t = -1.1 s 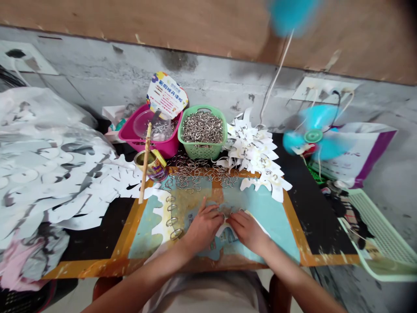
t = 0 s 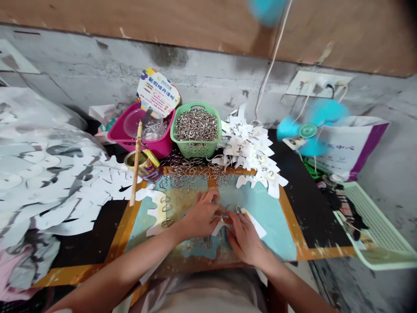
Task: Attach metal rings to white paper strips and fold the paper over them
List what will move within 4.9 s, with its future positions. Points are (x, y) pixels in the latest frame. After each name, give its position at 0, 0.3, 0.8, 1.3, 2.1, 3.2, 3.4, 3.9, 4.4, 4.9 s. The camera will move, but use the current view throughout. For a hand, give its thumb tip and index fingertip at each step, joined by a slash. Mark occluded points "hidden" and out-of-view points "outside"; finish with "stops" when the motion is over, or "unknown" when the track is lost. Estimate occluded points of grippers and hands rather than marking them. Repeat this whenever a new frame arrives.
white notched paper strip with metal rings: (227, 219) (227, 219) (226, 220) (227, 219) (226, 219) (224, 220) (225, 221) (224, 219) (219, 222) (223, 222)
left hand: (219, 217)/(221, 216) (220, 215)/(222, 214) (217, 214)/(217, 215) (217, 221)/(222, 220) (214, 221)/(220, 220) (211, 224)/(221, 218) (214, 234)/(222, 220) (216, 237)/(220, 227) (207, 238)/(215, 224) (221, 216)/(212, 231)
right hand: (231, 231)/(225, 214) (232, 231)/(225, 214) (232, 236)/(217, 222) (231, 233)/(221, 219) (227, 229)/(217, 215) (227, 229)/(219, 215) (230, 231)/(220, 219) (230, 221)/(228, 224) (220, 218)/(221, 218) (226, 216)/(223, 214)

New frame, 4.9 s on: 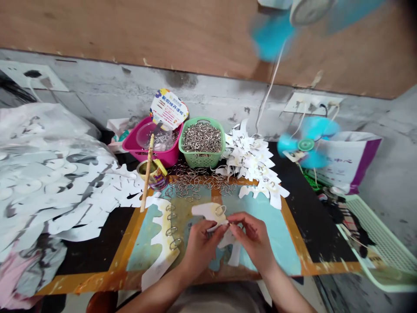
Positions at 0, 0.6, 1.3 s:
right hand: (231, 224)/(228, 222) (233, 217)/(231, 220) (234, 223)/(227, 200)

